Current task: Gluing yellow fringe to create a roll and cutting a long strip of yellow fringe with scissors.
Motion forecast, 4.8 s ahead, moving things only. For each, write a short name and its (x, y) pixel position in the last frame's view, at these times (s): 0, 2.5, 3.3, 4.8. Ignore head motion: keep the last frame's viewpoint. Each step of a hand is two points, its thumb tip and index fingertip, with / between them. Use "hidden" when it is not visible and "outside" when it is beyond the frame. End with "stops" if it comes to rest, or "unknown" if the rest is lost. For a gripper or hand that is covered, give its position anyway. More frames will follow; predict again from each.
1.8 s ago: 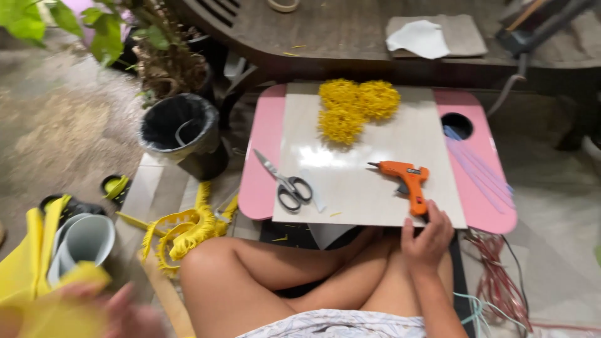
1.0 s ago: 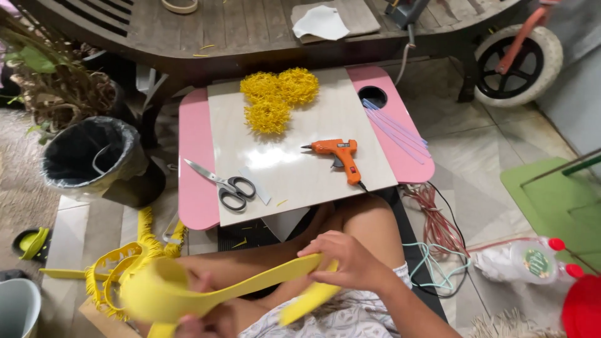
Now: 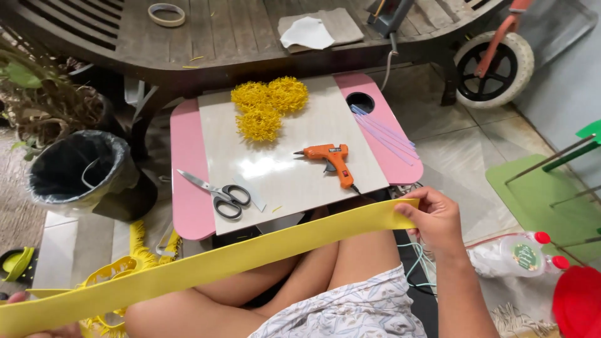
long yellow foam strip: (211, 266) outside (162, 278) (167, 300)
black-handled scissors: (217, 194) (213, 192) (300, 213) (300, 252)
right hand: (399, 208)/(404, 199) (223, 207)/(222, 188) (295, 233)/(286, 209) (293, 269)/(281, 253)

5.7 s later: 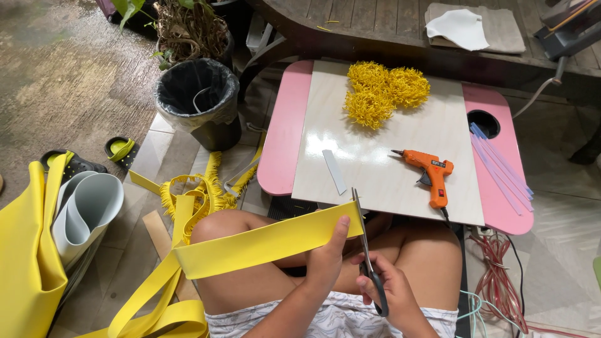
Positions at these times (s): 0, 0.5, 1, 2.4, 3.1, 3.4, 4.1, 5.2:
right hand: (357, 276)/(354, 262) (357, 275)/(355, 262) (360, 280)/(350, 261) (351, 277)/(352, 265) (350, 277)/(352, 264) (349, 281)/(353, 260) (347, 279)/(351, 260) (345, 277)/(351, 262)

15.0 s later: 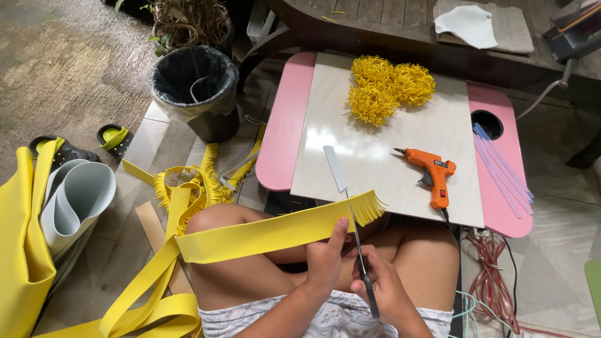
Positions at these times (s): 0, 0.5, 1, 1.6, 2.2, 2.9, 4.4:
left hand: (343, 224)/(343, 223) (344, 224)/(344, 223) (341, 222)/(341, 221) (343, 222)/(343, 223) (346, 225)/(345, 225) (346, 223)/(345, 230) (337, 204)/(327, 201)
right hand: (346, 284)/(349, 259) (348, 284)/(349, 259) (348, 275)/(349, 262) (348, 276)/(347, 261) (351, 284)/(349, 259) (357, 277)/(352, 260) (370, 280)/(356, 262)

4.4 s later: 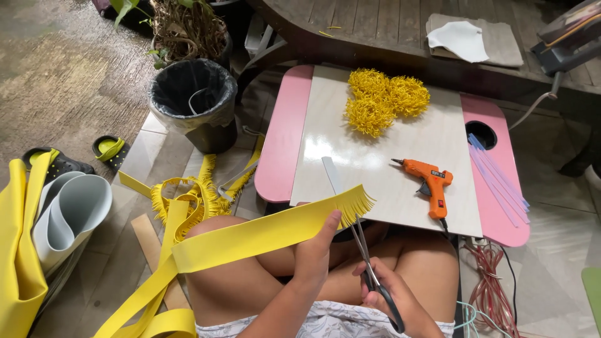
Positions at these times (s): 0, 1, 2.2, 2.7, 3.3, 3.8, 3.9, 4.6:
long yellow foam strip: (242, 241) (249, 228) (249, 243) (248, 244) (248, 245) (248, 244) (244, 243) (246, 236)
left hand: (335, 215)/(326, 212) (344, 223)/(336, 211) (357, 237)/(350, 233) (358, 237)/(349, 234) (356, 237)/(359, 240) (350, 229)/(351, 231) (336, 219)/(334, 208) (341, 221)/(341, 217)
right hand: (369, 291)/(355, 273) (356, 285)/(352, 265) (363, 273)/(354, 253) (357, 271)/(353, 258) (356, 271)/(352, 259) (359, 280)/(348, 261) (361, 289)/(350, 268) (356, 279)/(348, 262)

